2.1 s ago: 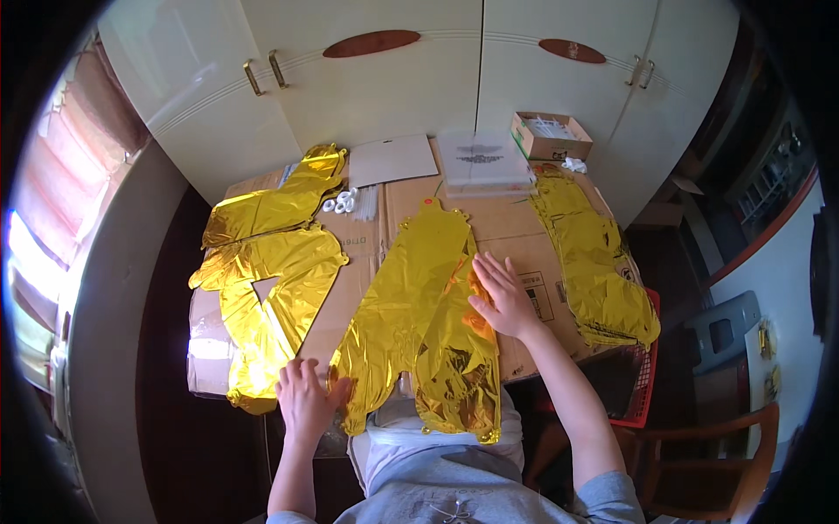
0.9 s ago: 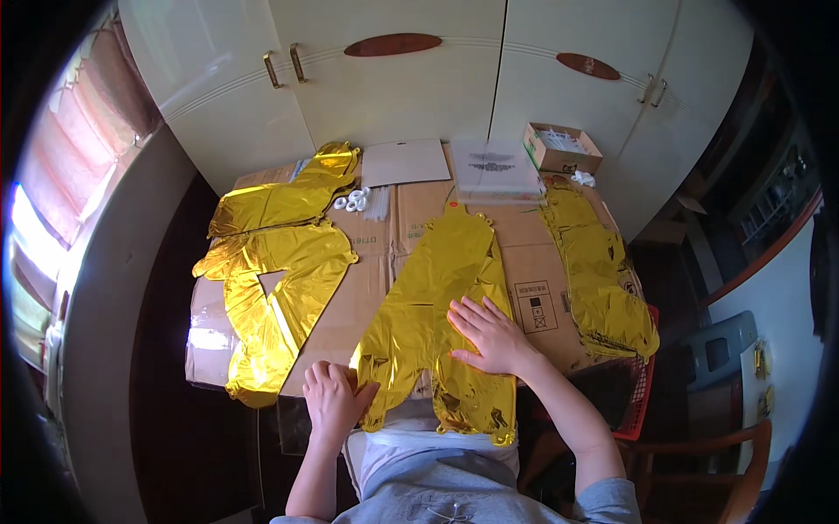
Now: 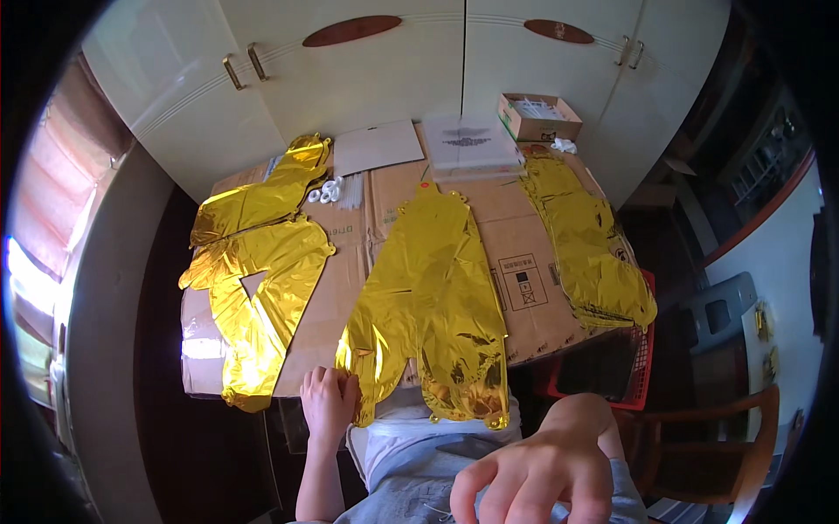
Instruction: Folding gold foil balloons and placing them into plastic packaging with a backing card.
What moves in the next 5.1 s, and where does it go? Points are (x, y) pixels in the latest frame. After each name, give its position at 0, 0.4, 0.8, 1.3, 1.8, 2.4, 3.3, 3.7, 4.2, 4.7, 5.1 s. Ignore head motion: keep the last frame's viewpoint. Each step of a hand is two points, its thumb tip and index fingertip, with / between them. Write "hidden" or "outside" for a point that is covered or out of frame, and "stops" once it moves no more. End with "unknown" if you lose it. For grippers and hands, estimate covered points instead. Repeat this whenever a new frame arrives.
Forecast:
gold foil balloon: (427, 304) (428, 284) (427, 292) (425, 302) (422, 304) (444, 296) (449, 295) stops
left hand: (352, 378)/(341, 384) (353, 377)/(343, 384) (352, 377)/(342, 384) (345, 373)/(332, 375) (352, 405)/(362, 410) (464, 385)/(457, 377) (414, 294)/(404, 251) (418, 297)/(405, 246) (421, 316)/(405, 247) (422, 316)/(406, 247) (421, 308)/(405, 245)
right hand: outside (399, 339)/(390, 324) (422, 334)/(423, 322) (399, 401)/(373, 364) (446, 307)/(444, 283) (459, 298)/(459, 281) (467, 309)/(463, 308) (469, 310)/(467, 310) (464, 313)/(452, 302) (440, 364)/(422, 347) (437, 370)/(418, 360)

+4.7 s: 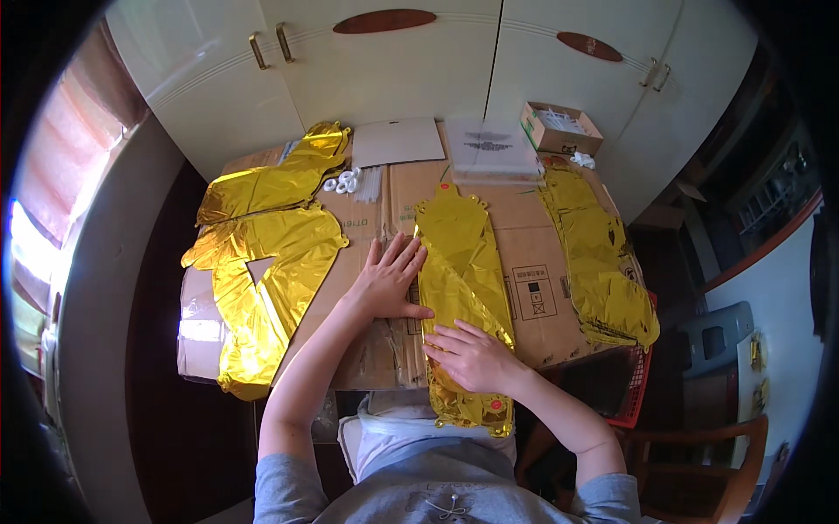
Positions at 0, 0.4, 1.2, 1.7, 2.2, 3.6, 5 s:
left hand: (430, 317)/(421, 246) (430, 309)/(420, 244) (428, 276)/(410, 223) (432, 281)/(421, 228) (446, 321)/(442, 261) (424, 309)/(415, 230) (428, 262)/(410, 215)
right hand: (445, 367)/(428, 348) (442, 373)/(423, 362) (443, 372)/(424, 356) (478, 303)/(467, 285) (477, 306)/(465, 286) (451, 333)/(443, 305) (443, 357)/(435, 325)

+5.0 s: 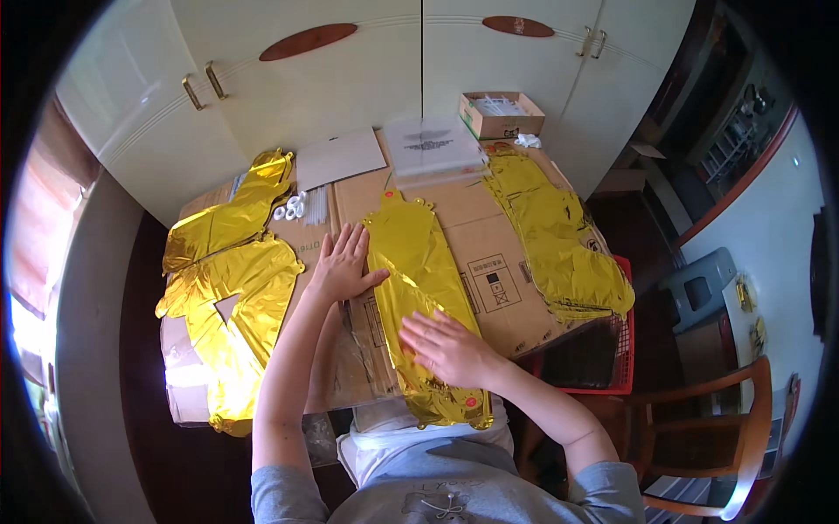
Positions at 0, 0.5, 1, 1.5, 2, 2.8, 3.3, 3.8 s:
gold foil balloon: (422, 299) (424, 299) (420, 300) (414, 296) (408, 298) (404, 292) stops
grey backing card: (340, 159) (340, 159) (340, 159) (340, 159) (340, 159) (341, 153) (343, 154) (354, 133)
left hand: (386, 273)/(361, 230) (381, 258)/(356, 223) (407, 300)/(384, 252) (407, 305)/(387, 256) (402, 310)/(379, 263) (347, 188)/(341, 171) (346, 179)/(345, 165) (338, 157)/(338, 155)
right hand: (415, 364)/(401, 334) (426, 354)/(416, 323) (425, 351)/(414, 320) (425, 276)/(418, 256) (404, 242)/(400, 225) (406, 233)/(404, 212) (404, 235)/(403, 214) (412, 223)/(413, 203)

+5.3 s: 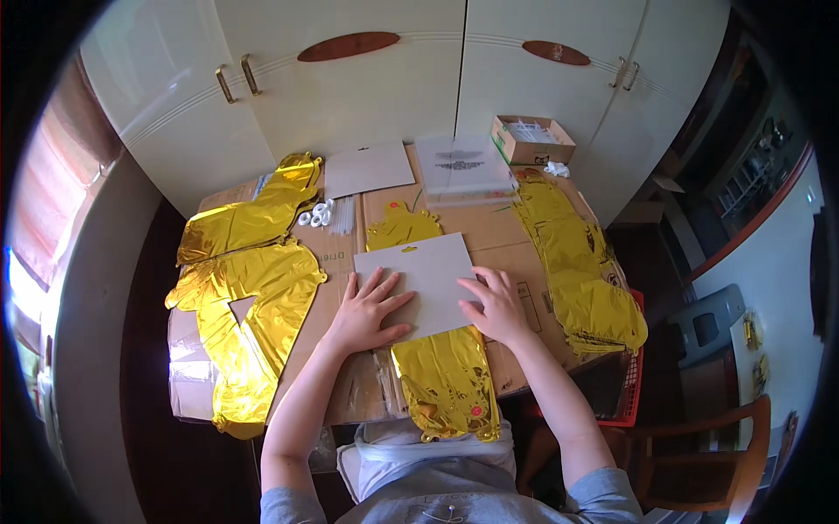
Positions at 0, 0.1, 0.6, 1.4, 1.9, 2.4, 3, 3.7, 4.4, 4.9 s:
gold foil balloon: (438, 347) (438, 347) (438, 347) (438, 347) (438, 347) (438, 347) (438, 347) (438, 347) (439, 345) (420, 279)
left hand: (407, 327)/(410, 293) (408, 329)/(410, 292) (408, 328)/(410, 293) (408, 333)/(431, 316) (411, 333)/(431, 318) (411, 331)/(430, 311) (412, 331)/(431, 310) (413, 334)/(430, 312) (409, 329)/(429, 311) (390, 319)/(410, 300)
right hand: (462, 303)/(463, 280) (457, 309)/(458, 284) (456, 312)/(456, 285) (451, 324)/(454, 292) (451, 324)/(452, 290) (452, 318)/(452, 284) (453, 316)/(452, 286) (454, 319)/(452, 287) (484, 382)/(471, 378) (445, 267)/(450, 270)

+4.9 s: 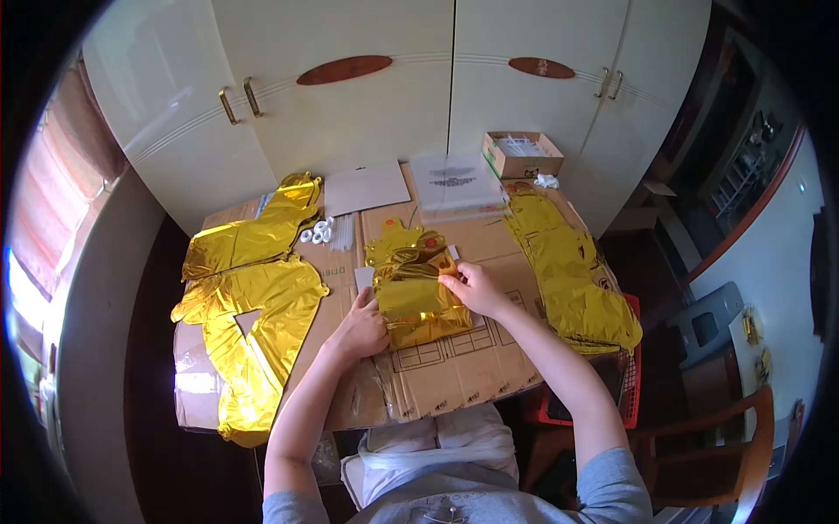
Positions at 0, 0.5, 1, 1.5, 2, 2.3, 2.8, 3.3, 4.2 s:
gold foil balloon: (417, 291) (418, 293) (418, 319) (419, 316) stops
grey backing card: (412, 293) (414, 298) (418, 327) stops
left hand: (389, 330)/(408, 312) (386, 332)/(393, 322) (380, 357)/(384, 341) (462, 421)/(449, 375) (465, 426)/(449, 372) (466, 426)/(451, 372) (473, 423)/(457, 365) (472, 424)/(458, 363) (474, 429)/(455, 375)
right hand: (440, 279)/(445, 281) (434, 281)/(444, 276) (442, 311)/(452, 284) (443, 313)/(452, 281) (455, 346)/(456, 279) (464, 367)/(454, 289) (453, 344)/(452, 277) (440, 311)/(448, 268) (416, 383)/(402, 368)

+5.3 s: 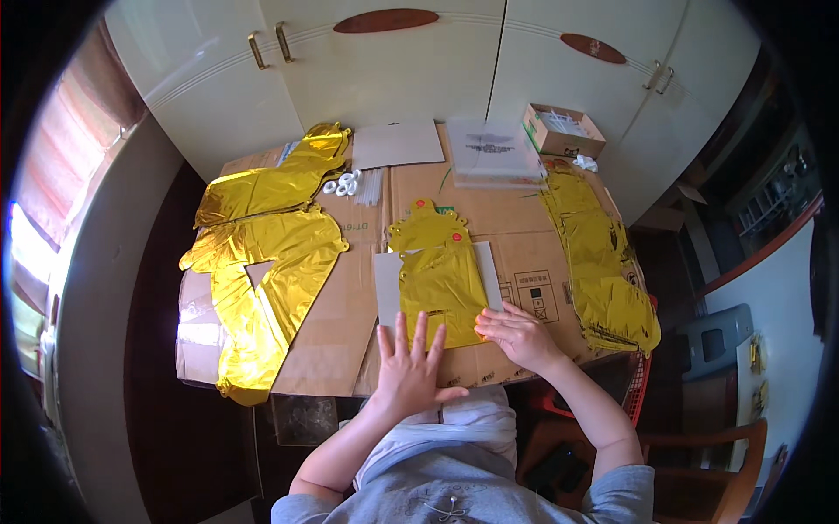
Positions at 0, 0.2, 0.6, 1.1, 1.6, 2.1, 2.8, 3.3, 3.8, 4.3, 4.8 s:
gold foil balloon: (438, 280) (439, 280) (438, 280) (436, 273) (437, 278) (438, 287) (452, 303) stops
grey backing card: (438, 295) (438, 295) (438, 295) (438, 295) (438, 295) (438, 295) (438, 295) (438, 295) (453, 319) (524, 238) (570, 254)
left hand: (467, 392)/(440, 326) (452, 388)/(415, 323) (494, 394)/(485, 320) (488, 350)/(485, 288) (484, 298)/(468, 244) (486, 286)/(468, 239) (476, 389)/(466, 338) (483, 418)/(472, 361) stops
right hand: (487, 337)/(479, 328) (488, 337)/(479, 329) (493, 334)/(487, 332) (488, 338)/(480, 332) (487, 339)/(479, 331) (490, 346)/(482, 340) (496, 370)/(489, 362) (497, 371)/(492, 363) (498, 277)/(496, 260) (585, 215)/(584, 211) (613, 251)/(616, 246)

